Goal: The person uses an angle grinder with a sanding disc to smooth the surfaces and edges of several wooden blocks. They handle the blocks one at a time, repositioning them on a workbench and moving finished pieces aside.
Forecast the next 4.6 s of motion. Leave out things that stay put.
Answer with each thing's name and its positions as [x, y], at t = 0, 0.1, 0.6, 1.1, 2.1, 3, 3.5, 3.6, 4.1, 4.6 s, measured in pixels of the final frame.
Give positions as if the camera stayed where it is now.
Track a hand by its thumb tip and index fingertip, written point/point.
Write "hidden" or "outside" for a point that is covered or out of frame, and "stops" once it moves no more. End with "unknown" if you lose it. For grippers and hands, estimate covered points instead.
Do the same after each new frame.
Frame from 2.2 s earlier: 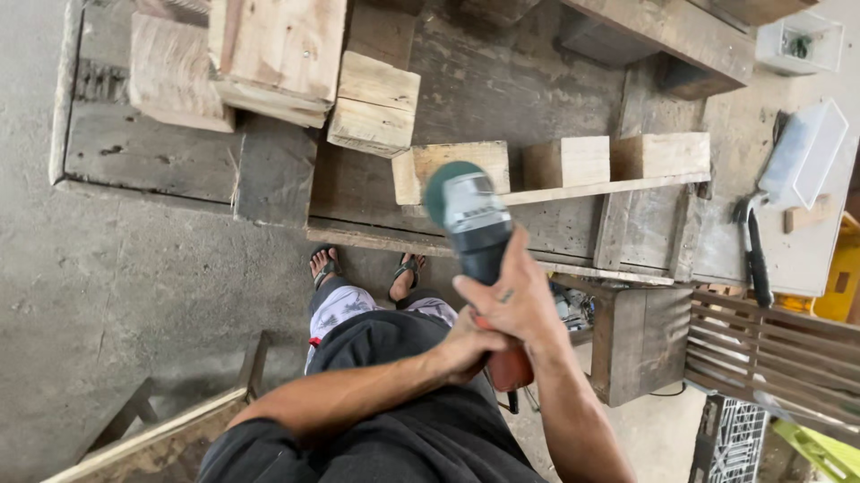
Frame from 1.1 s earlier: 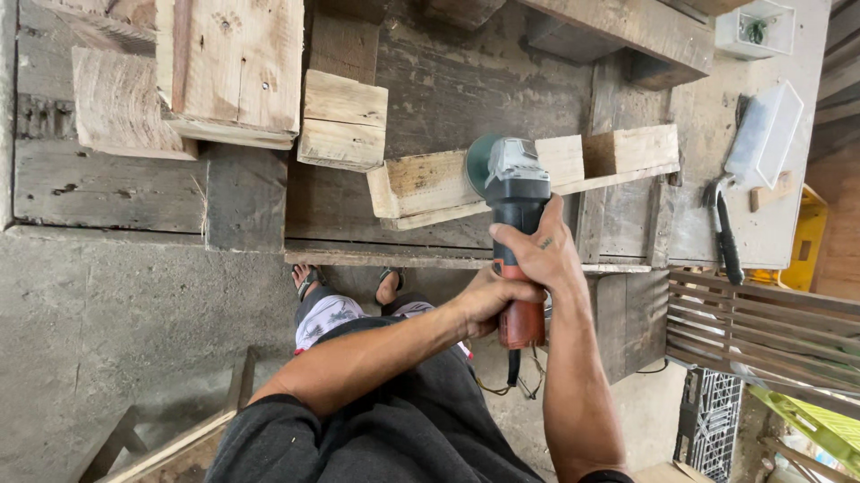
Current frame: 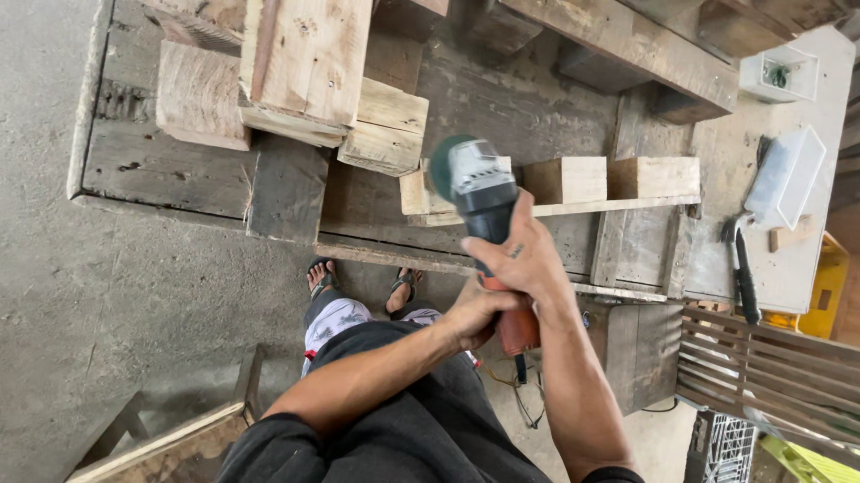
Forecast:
orange and black angle grinder: [494, 239] [519, 242] [508, 236] [508, 220] [572, 238] [495, 252] [492, 262] [481, 258] [495, 241] [556, 206]
left hand: [521, 300]/[525, 274] [545, 303]/[548, 282] [539, 293]/[541, 275] [546, 271]/[541, 252] [601, 292]/[598, 278] [527, 315]/[529, 291] [521, 328]/[529, 301] [511, 323]/[517, 293] [522, 303]/[525, 285] [588, 245]/[587, 240]
right hand: [472, 246]/[515, 199] [496, 244]/[537, 210] [486, 239]/[525, 204] [489, 224]/[518, 188] [557, 235]/[589, 209] [476, 263]/[515, 209] [470, 277]/[507, 230] [458, 269]/[493, 216] [472, 246]/[509, 210] [534, 190]/[562, 179]

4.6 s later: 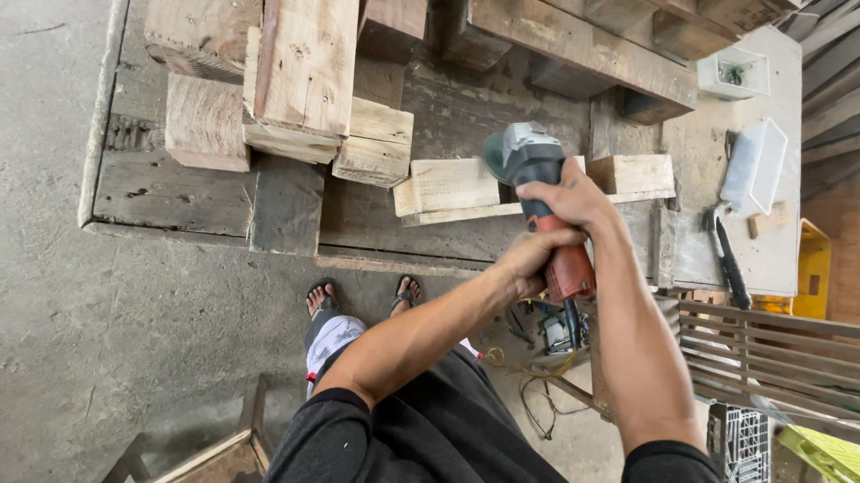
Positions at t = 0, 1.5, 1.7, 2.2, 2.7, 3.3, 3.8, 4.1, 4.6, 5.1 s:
orange and black angle grinder: [544, 201] [622, 371] [627, 396] [623, 427] [631, 420] [626, 419] [617, 385] [621, 395] [635, 397] [618, 399]
pale wooden plank with three attached blocks: [513, 201] [513, 201] [542, 181] [545, 226] [569, 231] [487, 212] [542, 217] [525, 217] [541, 200] [572, 204]
left hand: [578, 234]/[577, 231] [539, 299]/[536, 267] [523, 202]/[551, 132] [515, 260]/[544, 209] [522, 250]/[565, 206] [448, 222]/[508, 188] [521, 292]/[576, 242] [507, 290]/[553, 254] [520, 286]/[562, 245] [570, 273]/[598, 261]
right hand: [522, 188]/[548, 176] [626, 372]/[624, 352] [634, 399]/[634, 380] [633, 429]/[628, 413] [638, 420]/[635, 404] [625, 419]/[625, 406] [617, 389]/[609, 371] [623, 396]/[615, 382] [639, 399]/[630, 382] [624, 400]/[619, 383]

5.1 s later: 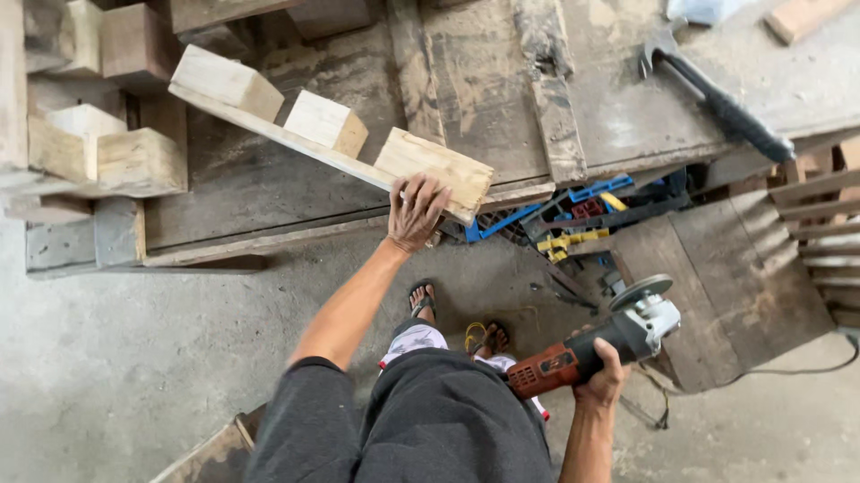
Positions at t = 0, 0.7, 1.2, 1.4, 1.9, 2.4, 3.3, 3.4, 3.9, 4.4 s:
orange and black angle grinder: [598, 345] [585, 337] [477, 313] [459, 308] [461, 309] [456, 312] [454, 326] [446, 328] [455, 323] [457, 307]
pale wooden plank with three attached blocks: [325, 134] [327, 136] [332, 139] [332, 139] [332, 139] [332, 139] [328, 152] stops
left hand: [447, 206]/[451, 180] [408, 213]/[445, 151] [477, 379]/[455, 346] [462, 372]/[444, 343] [461, 369]/[442, 332] [454, 373]/[436, 334] [379, 220]/[415, 165] [376, 223]/[416, 169] [375, 229]/[416, 169] [375, 230]/[415, 168]
right hand: [600, 344]/[603, 325] [579, 341]/[580, 322] [473, 315]/[466, 309] [451, 308]/[449, 302] [454, 302]/[453, 296] [450, 305]/[449, 299] [445, 320]/[444, 310] [436, 323]/[438, 313] [441, 312]/[446, 298] [445, 306]/[448, 292]

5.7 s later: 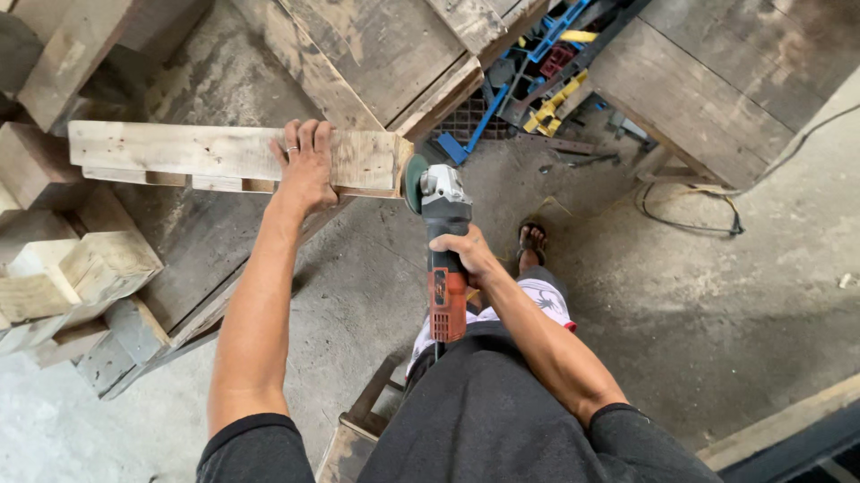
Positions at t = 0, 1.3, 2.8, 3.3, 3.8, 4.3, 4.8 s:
orange and black angle grinder: [446, 247] [433, 273] [435, 281] [432, 277] [432, 276] [430, 277] [435, 266]
right hand: [431, 239]/[433, 228] [424, 271]/[424, 258] [430, 285]/[424, 272] [425, 284]/[420, 273] [423, 282]/[419, 267] [422, 277]/[421, 261] [426, 267]/[424, 254]

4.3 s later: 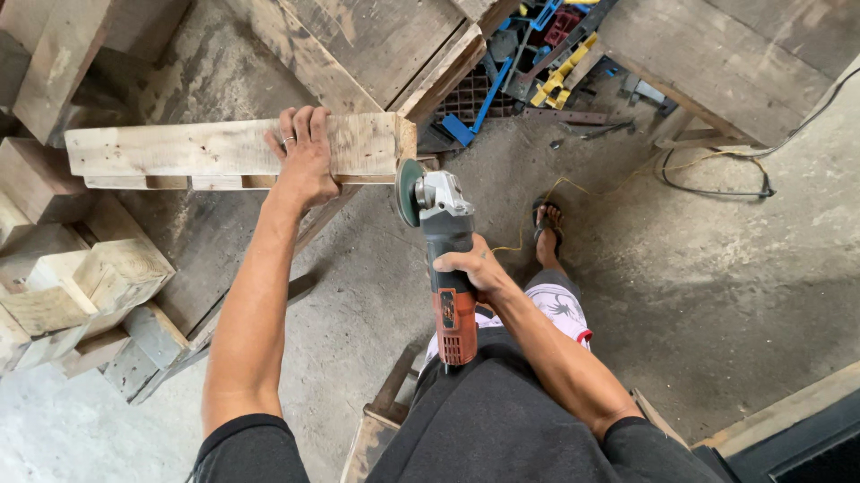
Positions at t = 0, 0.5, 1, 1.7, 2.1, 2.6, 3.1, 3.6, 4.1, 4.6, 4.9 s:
orange and black angle grinder: [449, 260] [454, 249] [453, 241] [453, 239] [457, 239] [455, 245] [455, 262] [455, 241] [453, 220] [460, 255] [456, 236]
left hand: [331, 188]/[328, 107] [333, 190]/[329, 110] [331, 189]/[328, 110] [332, 190]/[327, 112] [331, 190]/[327, 112] [326, 196]/[327, 116] [324, 196]/[322, 117] [334, 197]/[323, 120] [324, 200]/[318, 123] stops
right hand: [441, 261]/[438, 245] [444, 250]/[442, 237] [445, 245]/[443, 233] [444, 243]/[441, 231] [447, 246]/[444, 237] [446, 252]/[442, 236] [450, 254]/[440, 240] [447, 243]/[444, 235] [447, 230]/[444, 226] [446, 249]/[438, 235] [445, 238]/[440, 225]

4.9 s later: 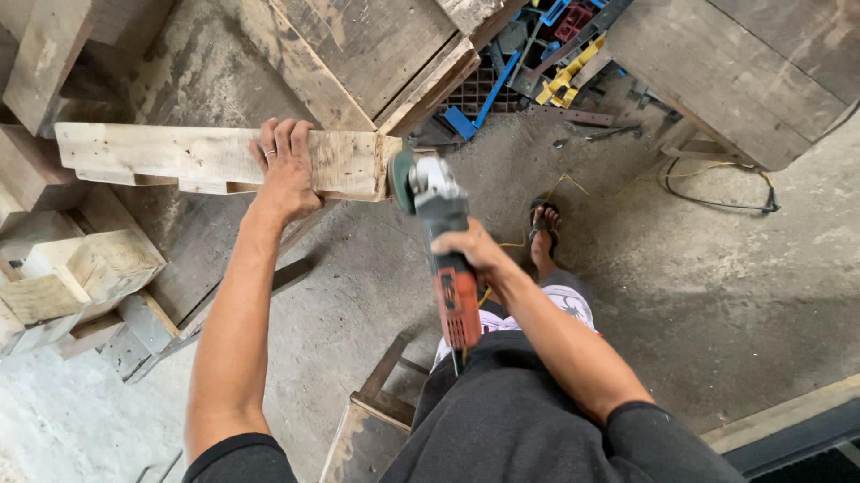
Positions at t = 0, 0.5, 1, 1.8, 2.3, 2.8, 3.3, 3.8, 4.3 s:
orange and black angle grinder: [446, 246] [447, 265] [447, 240] [437, 254] [438, 258] [440, 253] [442, 254] [440, 243] [435, 236]
left hand: [316, 200]/[311, 121] [318, 198]/[315, 118] [321, 193]/[315, 113] [316, 187]/[317, 104] [316, 183]/[314, 106] [317, 189]/[314, 112] [319, 191]/[312, 112] stops
right hand: [434, 248]/[431, 232] [434, 257]/[430, 237] [435, 248]/[436, 240] [423, 255]/[429, 236] [424, 258]/[425, 242] [420, 258]/[426, 239] [424, 253]/[430, 236] [419, 243]/[424, 226] [415, 240]/[421, 217]

